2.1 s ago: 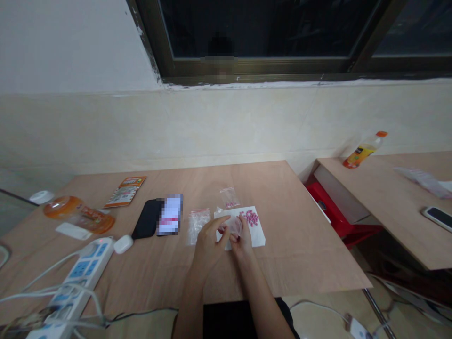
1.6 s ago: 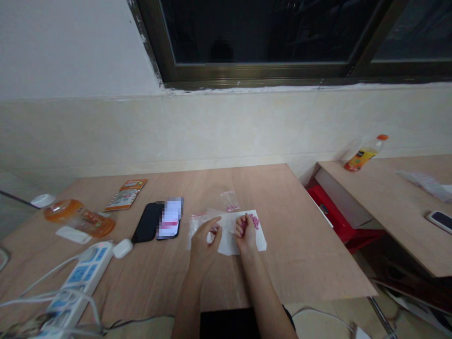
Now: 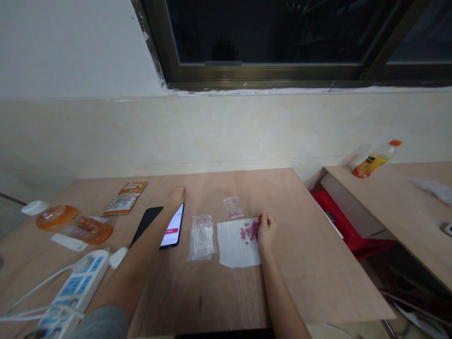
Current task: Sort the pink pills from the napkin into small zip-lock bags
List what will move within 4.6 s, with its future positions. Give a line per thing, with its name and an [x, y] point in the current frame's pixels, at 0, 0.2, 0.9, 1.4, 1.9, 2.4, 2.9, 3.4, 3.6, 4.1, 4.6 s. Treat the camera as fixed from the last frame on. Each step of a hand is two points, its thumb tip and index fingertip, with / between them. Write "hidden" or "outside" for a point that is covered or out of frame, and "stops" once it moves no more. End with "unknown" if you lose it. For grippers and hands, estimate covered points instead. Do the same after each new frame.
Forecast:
small clear zip-lock bag: [233, 207] [233, 207] [233, 207] [233, 206] [230, 212] [237, 224] [247, 223] [246, 236] [245, 240] [243, 242] [251, 247]
right hand: [264, 212]/[260, 223] [266, 212]/[259, 222] [269, 209]/[255, 213] [271, 209]/[251, 209] [271, 207]/[263, 209] [253, 223]/[250, 230] [244, 230]/[246, 235] [244, 238]/[246, 245] [246, 239]/[248, 247] [244, 240]/[245, 248] [261, 240]/[258, 244]

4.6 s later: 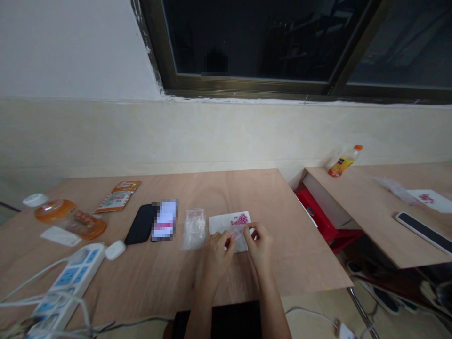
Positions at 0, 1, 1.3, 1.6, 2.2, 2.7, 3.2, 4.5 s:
small clear zip-lock bag: [239, 233] [236, 223] [235, 223] [236, 227] [237, 220] [234, 221] [235, 221] [221, 228]
left hand: [231, 239]/[232, 247] [224, 228]/[227, 230] [225, 230]/[227, 230] [224, 232]/[226, 230] [224, 232]/[224, 223] [225, 235]/[222, 223] [226, 236]/[222, 224] [214, 230]/[207, 220]
right hand: [247, 227]/[244, 231] [254, 222]/[253, 225] [245, 226]/[243, 228] [241, 227]/[244, 238] [247, 221]/[246, 234] [246, 221]/[240, 227] [245, 221]/[240, 228] [245, 223]/[246, 233]

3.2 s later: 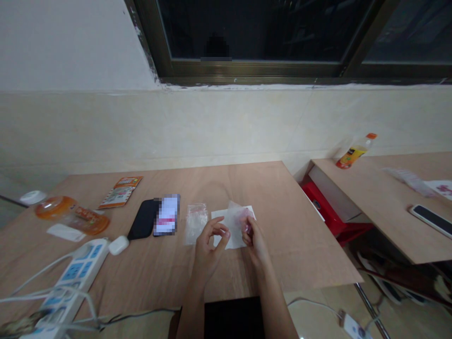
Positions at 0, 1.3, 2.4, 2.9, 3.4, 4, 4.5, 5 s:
small clear zip-lock bag: [237, 217] [223, 224] [195, 220] [197, 221] hidden hidden hidden hidden
left hand: [228, 232]/[225, 219] [215, 226]/[209, 216] [194, 231]/[191, 227] [193, 224]/[188, 225] [194, 224]/[187, 220] [195, 225]/[189, 219] [197, 226]/[193, 218] [197, 226]/[195, 220]
right hand: [248, 216]/[243, 224] [249, 218]/[249, 229] [261, 200]/[259, 212] [255, 200]/[253, 212] [251, 201]/[251, 212] [247, 201]/[248, 213] stops

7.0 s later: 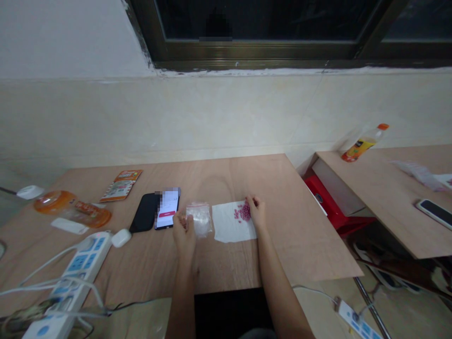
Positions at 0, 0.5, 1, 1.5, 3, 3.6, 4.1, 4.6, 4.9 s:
left hand: [191, 215]/[183, 210] [211, 215]/[211, 204] [209, 215]/[205, 203] [210, 215]/[206, 203] [207, 205]/[201, 197] [207, 207]/[190, 196] [206, 210]/[185, 208] [202, 211]/[187, 204] [216, 218]/[208, 204]
right hand: [248, 196]/[245, 202] [251, 195]/[245, 199] [252, 195]/[244, 199] [253, 194]/[247, 202] [253, 194]/[248, 205] [254, 195]/[250, 206] [256, 195]/[251, 205] [257, 196]/[251, 203] [264, 195]/[258, 202]

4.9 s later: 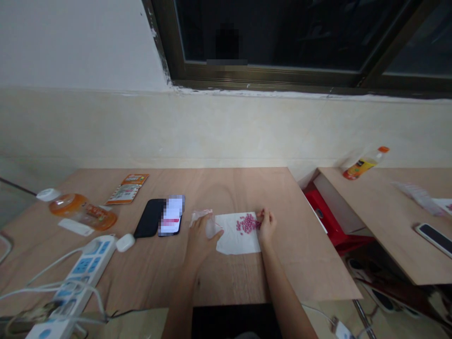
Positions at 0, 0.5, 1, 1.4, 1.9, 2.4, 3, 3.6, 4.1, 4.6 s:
small clear zip-lock bag: [205, 221] [231, 235] stops
left hand: [219, 229]/[213, 214] [237, 235]/[229, 222] [238, 238]/[232, 225] stops
right hand: [267, 209]/[260, 214] [250, 233]/[250, 232] [245, 237]/[242, 235] [246, 234]/[243, 235] [247, 231]/[244, 232] [265, 222]/[262, 220] [263, 222]/[258, 221] [271, 214]/[268, 214] [263, 223]/[260, 224] [263, 225]/[258, 224]

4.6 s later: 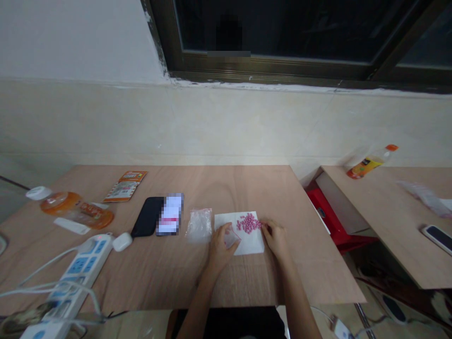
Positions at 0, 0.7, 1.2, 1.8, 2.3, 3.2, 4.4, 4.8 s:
small clear zip-lock bag: [231, 236] [234, 226] [234, 226] [234, 225] [234, 227] [239, 229] [234, 232] [235, 231]
pink pill: hidden [261, 223] [310, 202] [261, 228] [256, 225] [246, 220] hidden hidden
left hand: [235, 240]/[231, 225] [239, 229]/[231, 215] [240, 229]/[232, 216] [241, 230]/[232, 216] [237, 227]/[230, 214] [231, 219]/[232, 219] [225, 219]/[227, 218] [231, 220]/[226, 217]
right hand: [263, 225]/[259, 224] [262, 224]/[259, 225] [300, 206]/[299, 203] [261, 228]/[261, 229] unknown

